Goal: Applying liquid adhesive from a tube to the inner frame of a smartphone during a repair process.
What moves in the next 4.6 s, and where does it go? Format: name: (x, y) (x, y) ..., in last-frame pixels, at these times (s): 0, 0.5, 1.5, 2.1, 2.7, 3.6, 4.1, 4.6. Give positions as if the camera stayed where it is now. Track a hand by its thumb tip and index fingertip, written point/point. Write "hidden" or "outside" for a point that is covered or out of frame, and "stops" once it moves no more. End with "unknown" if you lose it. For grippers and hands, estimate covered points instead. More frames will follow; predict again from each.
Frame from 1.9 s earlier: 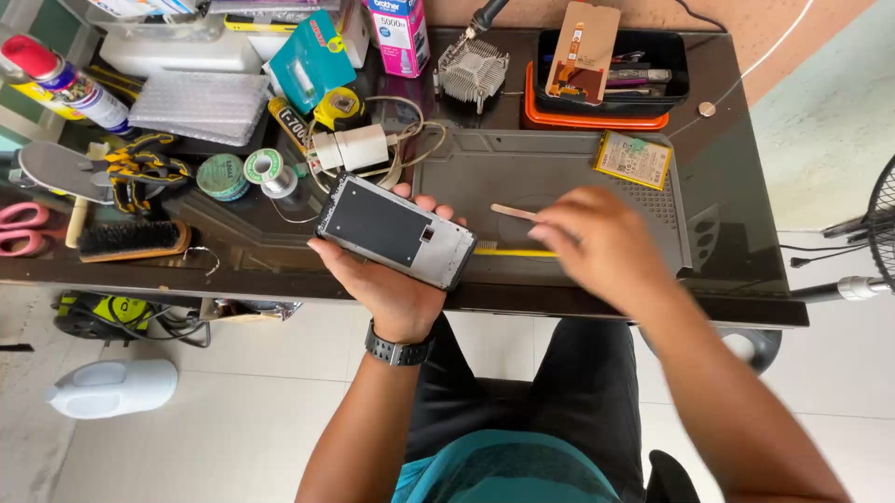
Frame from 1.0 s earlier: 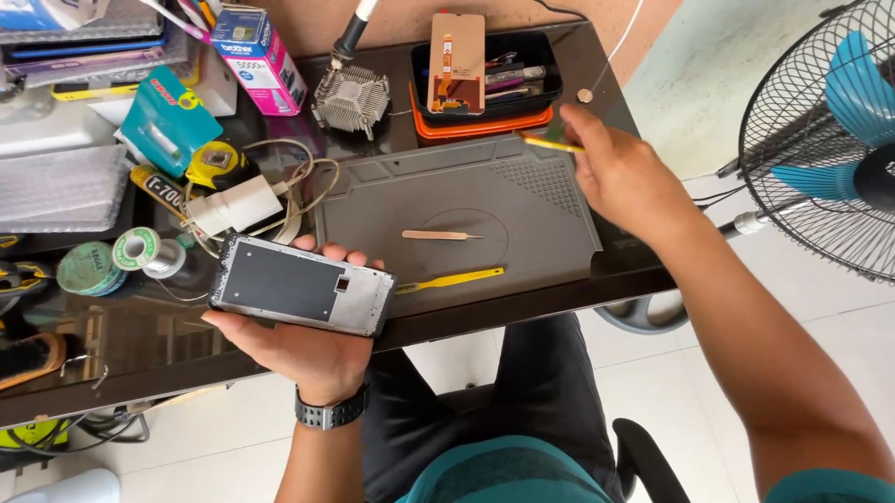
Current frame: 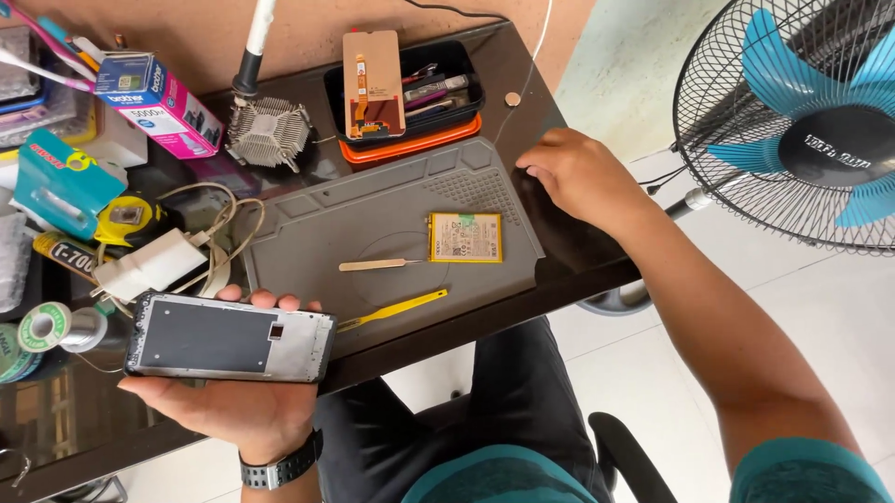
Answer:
smartphone inner frame: (231, 340) (229, 340) (223, 347) (222, 346) (222, 347) (220, 354) stops
left hand: (129, 385)/(237, 299) (127, 390)/(234, 301) (113, 398)/(230, 304) (114, 397)/(228, 305) (110, 399)/(230, 304) stops
right hand: (537, 167)/(519, 169) (544, 166)/(536, 173) (454, 156)/(447, 168) (458, 162)/(437, 165) (447, 160)/(459, 171) (440, 167)/(438, 176) (422, 171)/(411, 178) (409, 274)/(399, 263)

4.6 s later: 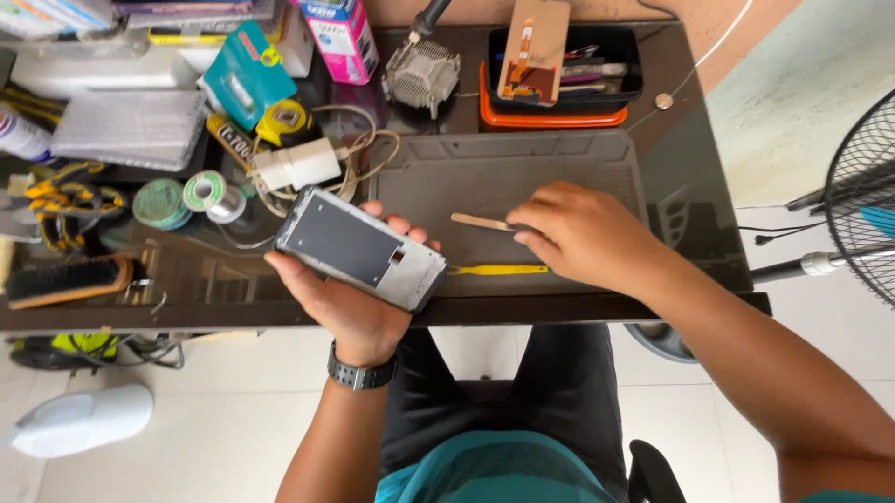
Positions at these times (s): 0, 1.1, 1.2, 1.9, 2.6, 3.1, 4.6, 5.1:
smartphone inner frame: (359, 249) (371, 243) (370, 242) (381, 243) (411, 218) (467, 206) (469, 254) (469, 254)
metal tweezers: (488, 224) (461, 185) (458, 183) (454, 185) (472, 181) stops
yellow craft knife: (498, 270) (461, 198) (460, 193) (460, 190) (499, 187) stops
left hand: (269, 257)/(376, 215) (268, 256)/(378, 213) (268, 257)/(379, 212) (271, 250)/(386, 209) (311, 237)/(402, 181) (320, 234)/(392, 181) (314, 274)/(287, 250) (244, 257)/(252, 243)
right hand: (522, 238)/(514, 226) (502, 206)/(480, 194) (500, 196)/(480, 186) (482, 187)/(475, 184) (435, 289)/(423, 204) (494, 271)/(495, 171) (235, 169)/(214, 158) (210, 144)/(223, 126)

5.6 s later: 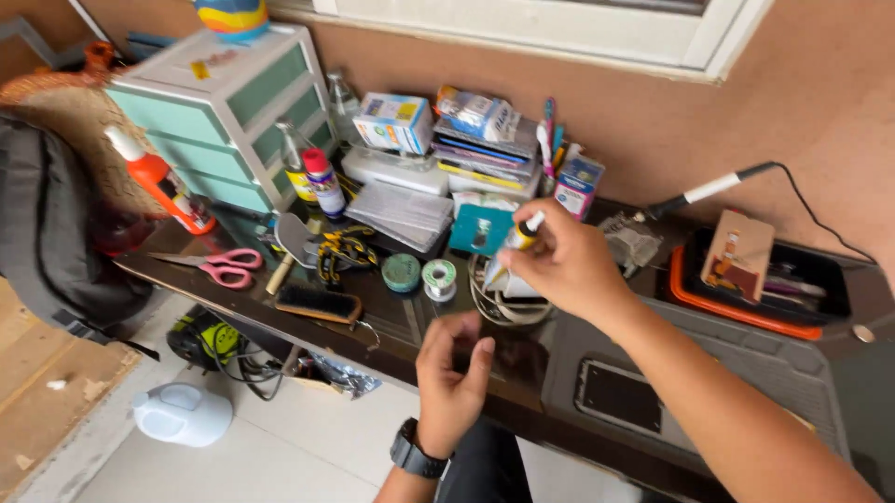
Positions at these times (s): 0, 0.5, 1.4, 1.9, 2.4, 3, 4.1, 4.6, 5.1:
T-7000 adhesive tube: (512, 251) (699, 337) (687, 340) (685, 337) (681, 341) (683, 339) (679, 330) (671, 324) (681, 299)
small white tube cap: (536, 219) (748, 331) (739, 338) (734, 342) (735, 342) (735, 343) (748, 336) (763, 333) (724, 323)
left hand: (486, 338)/(480, 323) (679, 354)/(712, 309) (690, 351)/(690, 328) (686, 349)/(685, 327) (684, 352)/(684, 330) (683, 353)/(683, 330) (689, 346)/(683, 323) (688, 345)/(675, 320) (707, 311)/(711, 286)
right hand: (504, 258)/(516, 230) (730, 342)/(726, 343) (725, 334)/(723, 361) (722, 343)/(717, 333) (721, 340)/(717, 347) (718, 345)/(723, 322) (731, 341)/(728, 325) (744, 336)/(745, 320) (722, 328)/(729, 317)

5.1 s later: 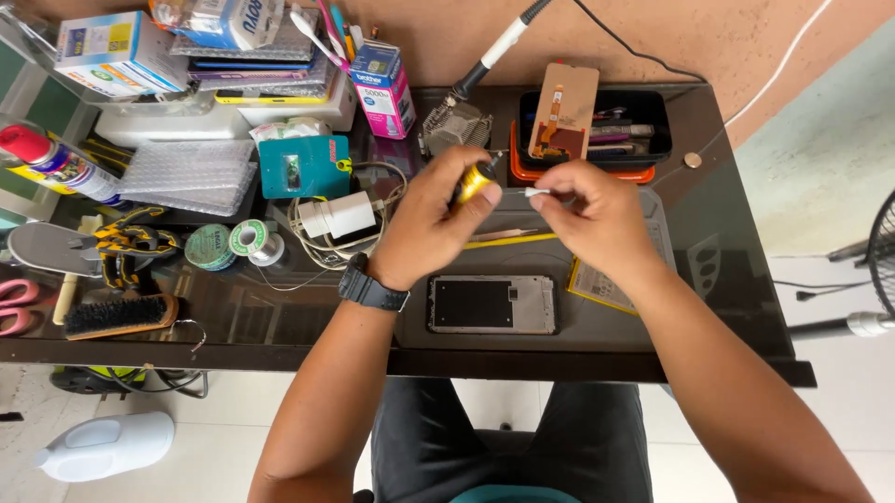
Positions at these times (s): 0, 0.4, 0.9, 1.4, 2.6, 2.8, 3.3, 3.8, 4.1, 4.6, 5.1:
T-7000 adhesive tube: (470, 183) (470, 179) (466, 176) (489, 200) (476, 195) (470, 202) (468, 203) (469, 200) (470, 193) (474, 194) (481, 201)
small white tube cap: (537, 191) (515, 215) (506, 203) hidden (511, 198) stops
left hand: (494, 188)/(494, 159) (485, 180)/(486, 152) (480, 178)/(484, 155) (511, 205)/(515, 172) (489, 195)/(494, 180) (481, 209)/(468, 205) (478, 212)/(461, 213) (473, 204)/(466, 202) (478, 199)/(471, 196) (482, 199)/(476, 192) (498, 205)/(497, 183)
right hand: (538, 197)/(539, 183) (521, 211)/(518, 203) (519, 203)/(510, 201) (560, 180)/(549, 169) (638, 181)/(587, 167) (636, 227)/(600, 209) (637, 235)/(596, 216) (658, 202)/(631, 185) (655, 175)/(651, 209) (592, 222)/(579, 197) (594, 188)/(598, 240)

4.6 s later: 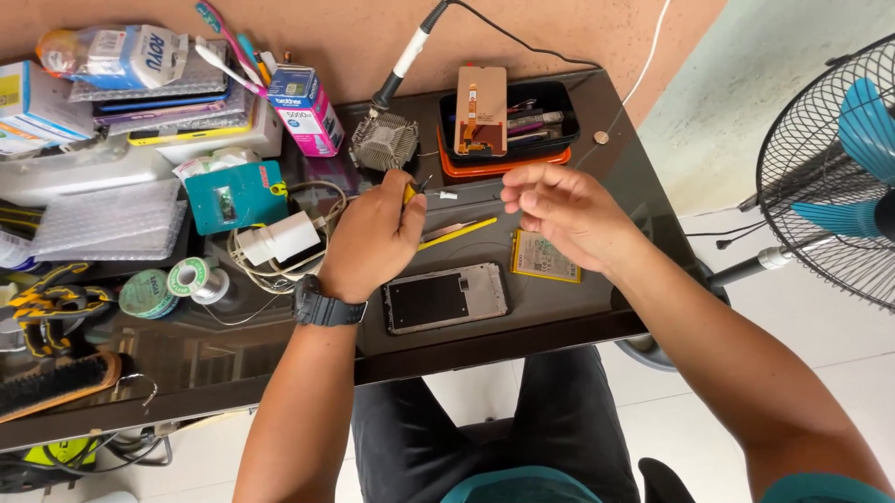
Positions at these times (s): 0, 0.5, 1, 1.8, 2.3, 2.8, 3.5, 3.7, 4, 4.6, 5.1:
smartphone inner frame: (445, 299) (445, 299) (445, 299) (445, 300) (426, 238) (445, 286) (470, 292) stops
T-7000 adhesive tube: (410, 194) (416, 198) (455, 222) (526, 232) (549, 187) (522, 182) (488, 220) stops
left hand: (417, 197)/(411, 192) (432, 200)/(428, 180) (455, 208)/(448, 183) (418, 336)/(410, 267) (424, 283)/(422, 253) (473, 303)/(450, 261) (416, 265)/(475, 248) stops
right hand: (520, 202)/(505, 181) (517, 172)/(529, 218) (477, 219)/(486, 180) (535, 250)/(532, 213) (573, 194)/(579, 171) (557, 173)/(540, 162) (496, 215)/(496, 195) stops

